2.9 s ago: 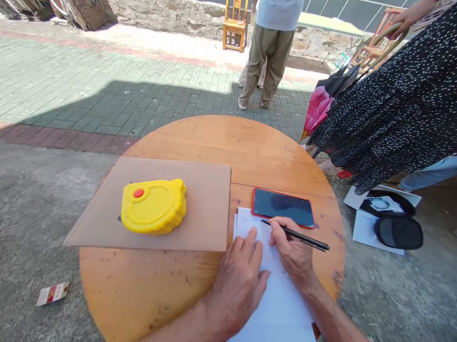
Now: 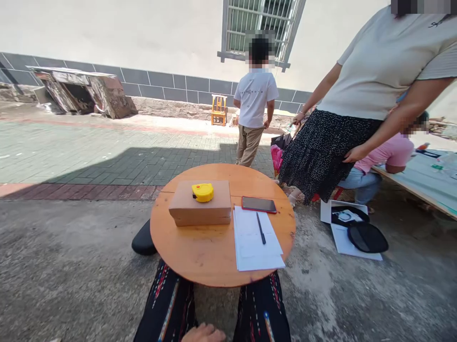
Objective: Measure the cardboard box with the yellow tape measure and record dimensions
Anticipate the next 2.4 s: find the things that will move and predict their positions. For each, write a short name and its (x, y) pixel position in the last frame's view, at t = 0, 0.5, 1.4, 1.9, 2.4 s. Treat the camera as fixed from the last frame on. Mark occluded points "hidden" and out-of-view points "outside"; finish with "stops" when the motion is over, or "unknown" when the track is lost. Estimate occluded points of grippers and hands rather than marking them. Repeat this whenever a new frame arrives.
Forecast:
yellow tape measure: (203, 192) (203, 192) (203, 194) (249, 200) (247, 221)
brown cardboard box: (201, 203) (201, 203) (197, 207) (204, 212) (202, 228)

